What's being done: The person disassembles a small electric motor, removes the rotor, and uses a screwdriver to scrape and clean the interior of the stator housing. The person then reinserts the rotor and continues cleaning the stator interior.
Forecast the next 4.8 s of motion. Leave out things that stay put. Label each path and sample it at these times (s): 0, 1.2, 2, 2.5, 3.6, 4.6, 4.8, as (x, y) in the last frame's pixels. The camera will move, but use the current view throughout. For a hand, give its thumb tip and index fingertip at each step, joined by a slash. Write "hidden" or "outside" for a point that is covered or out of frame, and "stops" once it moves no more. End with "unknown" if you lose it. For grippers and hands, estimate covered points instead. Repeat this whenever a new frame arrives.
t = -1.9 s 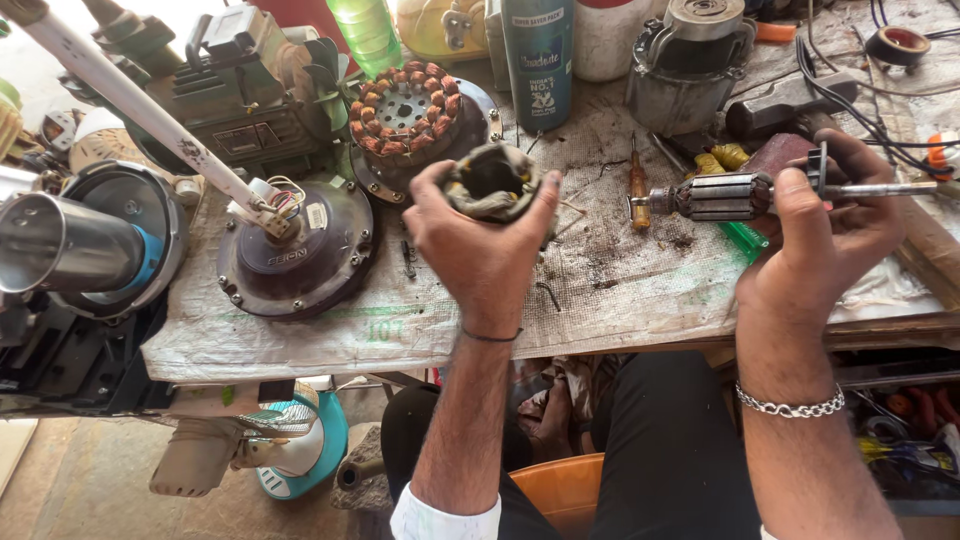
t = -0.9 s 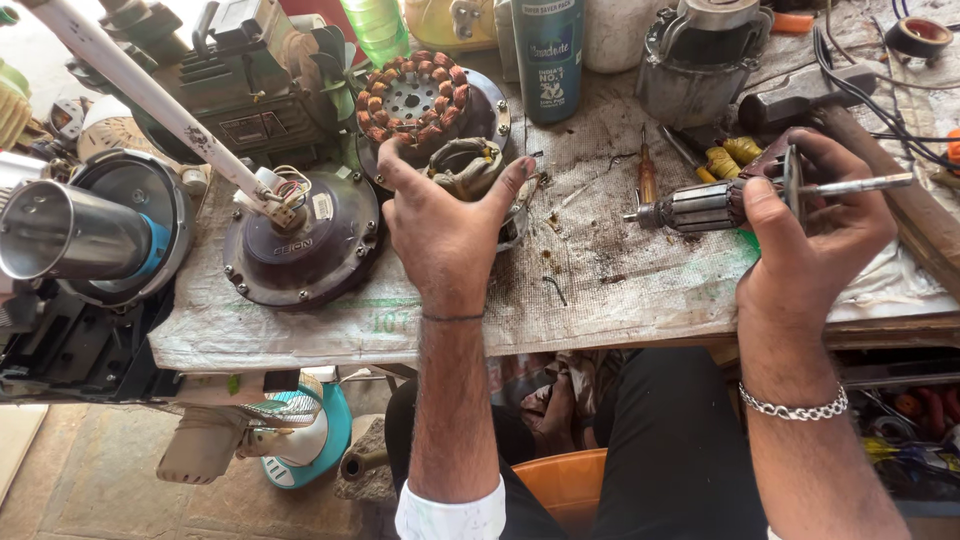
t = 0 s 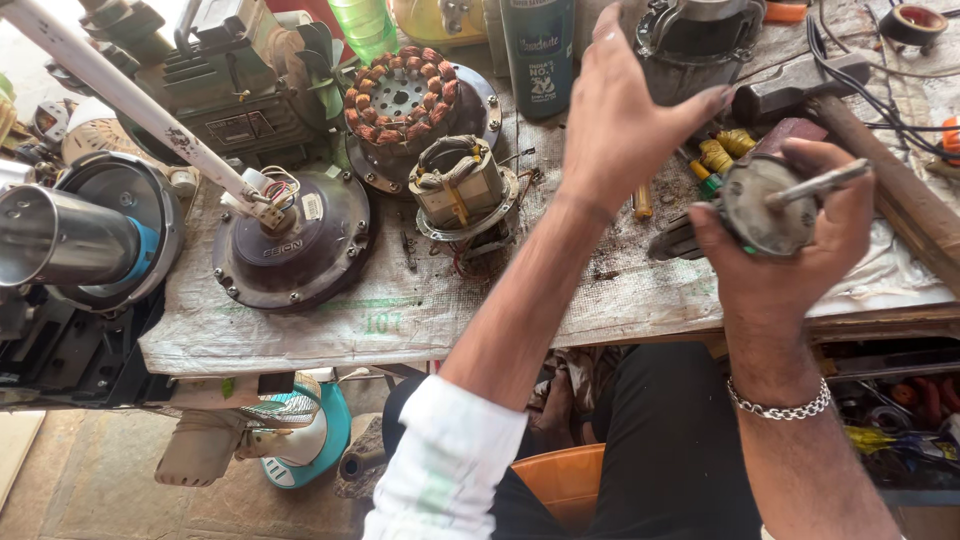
rotor with shaft and black fan: (738, 218) (726, 208) (774, 194) (789, 180) (694, 67) (643, 140) (641, 138)
silver metal motor housing: (694, 45) (645, 19) (611, 227) (614, 231) (622, 223) (611, 227) (611, 226)
left hand: (723, 93)/(606, 1) (701, 82)/outside (637, 280)/(590, 208) (630, 286)/(613, 210) (651, 272)/(589, 166) (673, 206)/(604, 166) (677, 208)/(608, 174)
right hand: (688, 206)/(790, 157) (664, 247)/(687, 193) (794, 213)/(822, 186) (760, 212)/(826, 189) (674, 89)/(705, 19) (610, 169)/(619, 99) (607, 173)/(620, 99)

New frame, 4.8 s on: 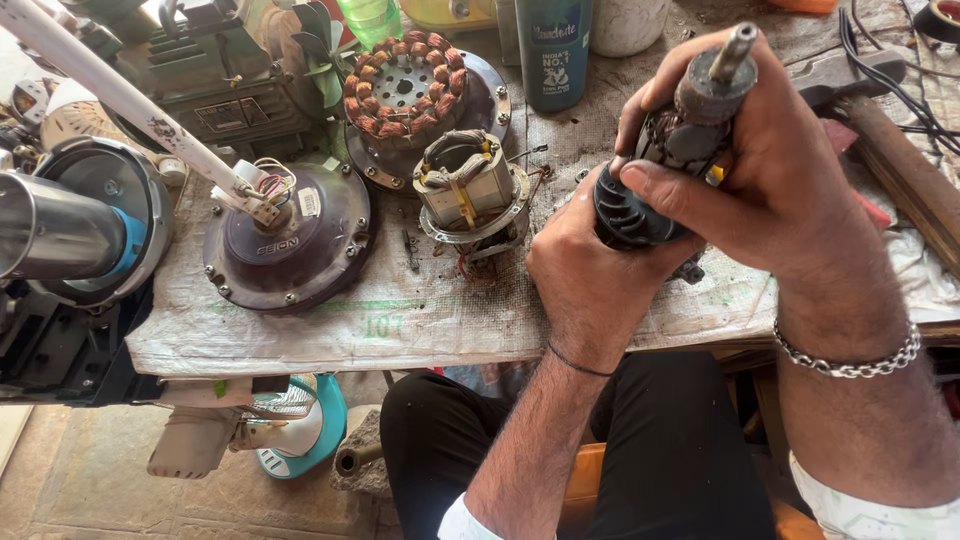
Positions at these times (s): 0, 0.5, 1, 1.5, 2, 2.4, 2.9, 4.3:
rotor with shaft and black fan: (681, 143) (670, 115) (671, 137) (675, 126) (698, 116) (909, 31) outside (741, 194)
silver metal motor housing: (633, 234) (634, 234) (634, 239) (637, 237) (649, 234) (653, 223) (703, 158) (717, 181)
left hand: (708, 217)/(632, 177) (712, 218)/(639, 178) (709, 222)/(639, 185) (718, 227)/(647, 197) (738, 257)/(649, 175) (691, 280)/(600, 168) (585, 153)/(696, 126) (691, 218)/(656, 149)
right hand: (638, 179)/(661, 98) (626, 151)/(632, 71) (621, 166)/(633, 58) (636, 148)/(667, 72) (666, 148)/(695, 76) (869, 99)/(926, 46) (927, 323)/outside (748, 232)/(779, 201)

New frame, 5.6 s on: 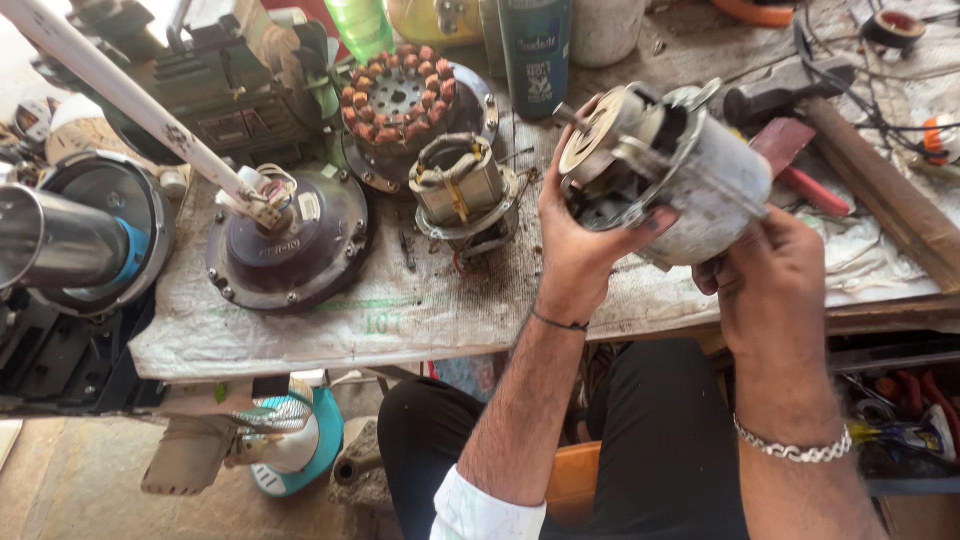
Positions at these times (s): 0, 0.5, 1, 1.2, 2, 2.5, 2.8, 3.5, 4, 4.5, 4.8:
rotor with shaft and black fan: (675, 180) (662, 170) (665, 173) (671, 177) (706, 188) (701, 182) (698, 189) (700, 180) (680, 174) (662, 186) (656, 187)
silver metal motor housing: (667, 174) (622, 153) (620, 154) (623, 152) (621, 161) (624, 159) (622, 161) (616, 158) (632, 158) (672, 177) (671, 175)
left hand: (668, 218)/(605, 121) (565, 175)/(595, 140) (552, 172)/(603, 144) (555, 171)/(603, 149) (565, 172)/(597, 149) (569, 172)/(600, 151) (571, 175)/(593, 153) (581, 179)/(598, 153) (590, 178)/(604, 151) (682, 218)/(595, 128) (688, 215)/(591, 129)
right hand: (719, 202)/(706, 213) (697, 195)/(729, 181) (667, 214)/(711, 177) (685, 201)/(727, 176) (694, 229)/(738, 167) (704, 220)/(746, 166) (703, 216)/(744, 163) (709, 205)/(736, 164) (721, 194)/(727, 185) (774, 175)/(716, 201) (744, 204)/(710, 212)

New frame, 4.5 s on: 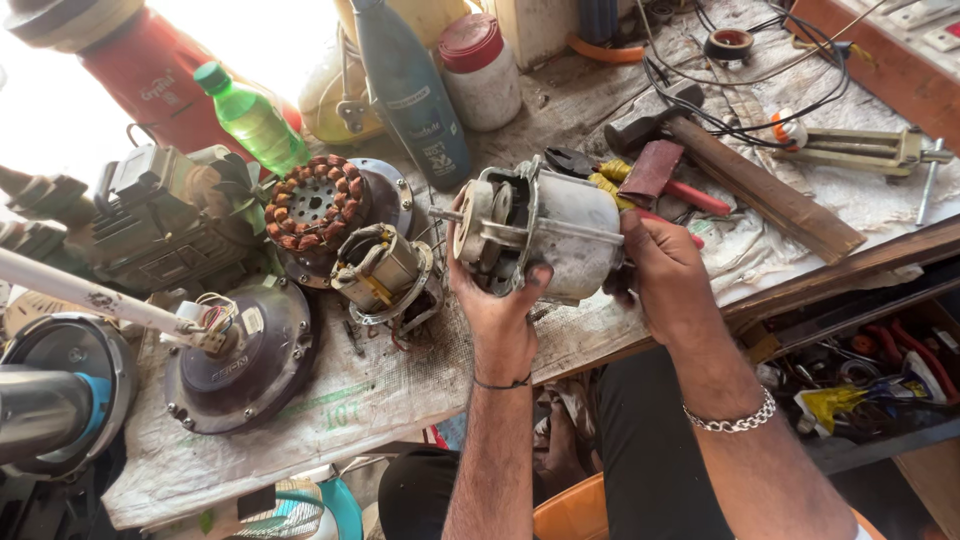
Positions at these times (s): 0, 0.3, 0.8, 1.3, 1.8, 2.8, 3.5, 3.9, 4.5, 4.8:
rotor with shaft and black fan: (543, 237) (544, 236) (548, 235) (555, 242) (557, 241) (634, 263) (629, 270) (612, 261) hidden hidden
silver metal motor housing: (537, 234) (537, 232) (544, 231) (554, 234) (556, 234) (624, 258) (618, 261) (607, 256) (618, 259) (621, 262)
left hand: (538, 275)/(474, 201) (543, 271)/(471, 202) (553, 273)/(480, 192) (572, 290)/(493, 188) (593, 283)/(491, 187) (662, 338)/(506, 187) (635, 339)/(493, 193) (617, 333)/(463, 201) (630, 339)/(478, 214) (635, 344)/(475, 215)
right hand: (626, 211)/(593, 239) (616, 237)/(599, 246) (617, 239)/(587, 233) (624, 240)/(602, 244) (619, 252)/(600, 229) (606, 269)/(585, 222) (617, 263)/(599, 218) (626, 273)/(609, 228) unknown

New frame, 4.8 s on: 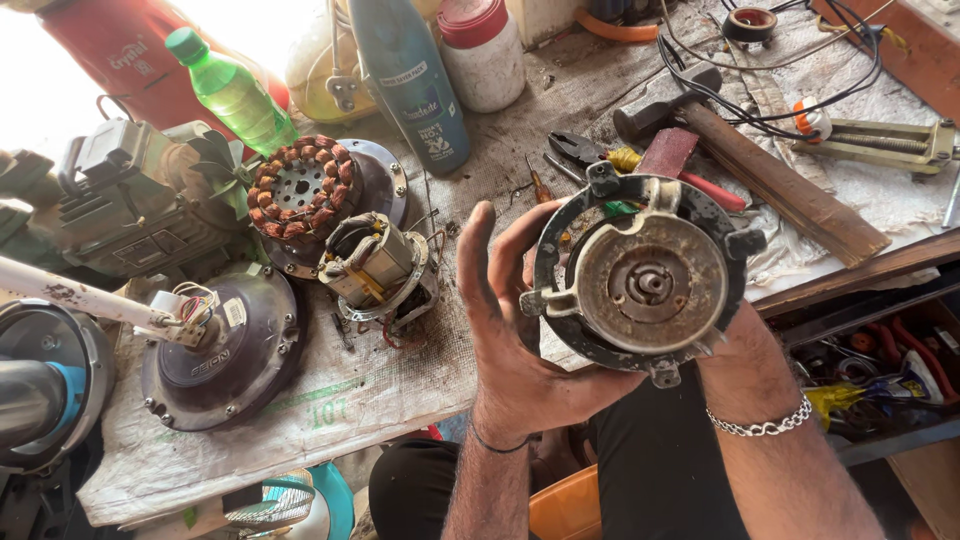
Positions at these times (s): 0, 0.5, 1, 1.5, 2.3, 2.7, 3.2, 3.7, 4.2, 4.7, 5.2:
rotor with shaft and black fan: hidden hidden hidden hidden hidden hidden hidden (633, 295) (628, 290) (625, 276) (577, 249)
silver metal motor housing: (641, 274) (634, 285) (636, 295) (629, 295) (621, 294) (629, 290) (638, 292) (633, 292) (625, 287) (624, 283) (591, 275)
left hand: (652, 363)/(478, 220) (631, 388)/(447, 228) (640, 389)/(453, 240) (634, 391)/(450, 236) (632, 382)/(452, 241) (636, 376)/(489, 237) (648, 382)/(502, 235) (639, 383)/(494, 233) (634, 378)/(491, 232) (640, 377)/(491, 233) (646, 362)/(468, 208)

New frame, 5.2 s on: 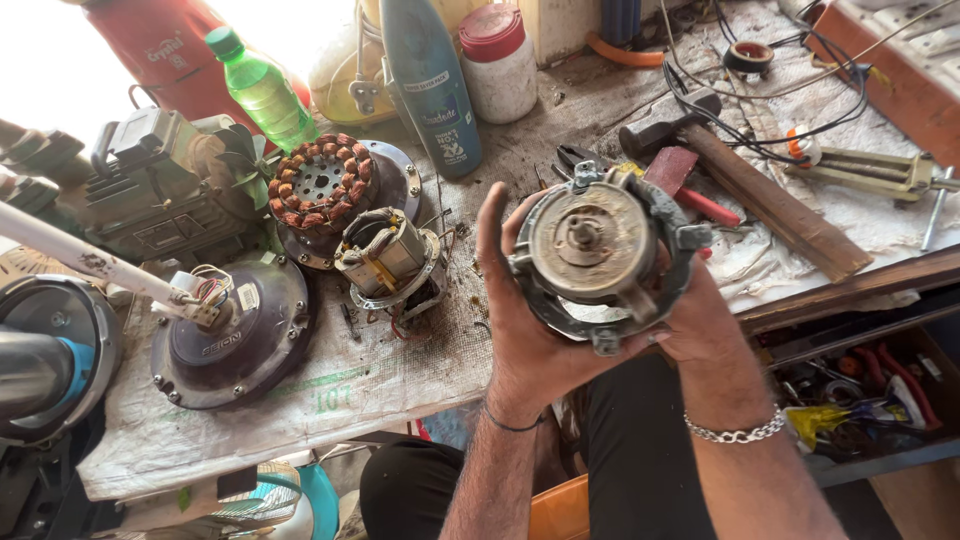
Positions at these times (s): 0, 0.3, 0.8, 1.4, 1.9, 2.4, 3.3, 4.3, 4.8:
rotor with shaft and black fan: (586, 240) (575, 222) (552, 238) (557, 227) (568, 228) (560, 222) (586, 220) (581, 209) (560, 210)
silver metal motor housing: (603, 255) (586, 249) (574, 249) (593, 245) (595, 248) (591, 244) (616, 242) (613, 236) (602, 237)
left hand: (651, 336)/(490, 190) (633, 329)/(465, 196) (648, 324)/(477, 204) (654, 310)/(475, 197) (666, 315)/(481, 196) (660, 316)/(481, 192) (683, 311)/(503, 189) (686, 297)/(503, 192) (672, 299)/(499, 189)
right hand: (631, 294)/(603, 224) (644, 315)/(594, 229) (608, 292)/(585, 253) (641, 307)/(593, 255) (632, 299)/(591, 260) (638, 304)/(602, 268) (625, 292)/(605, 248) (671, 290)/(610, 229) (660, 302)/(615, 235)

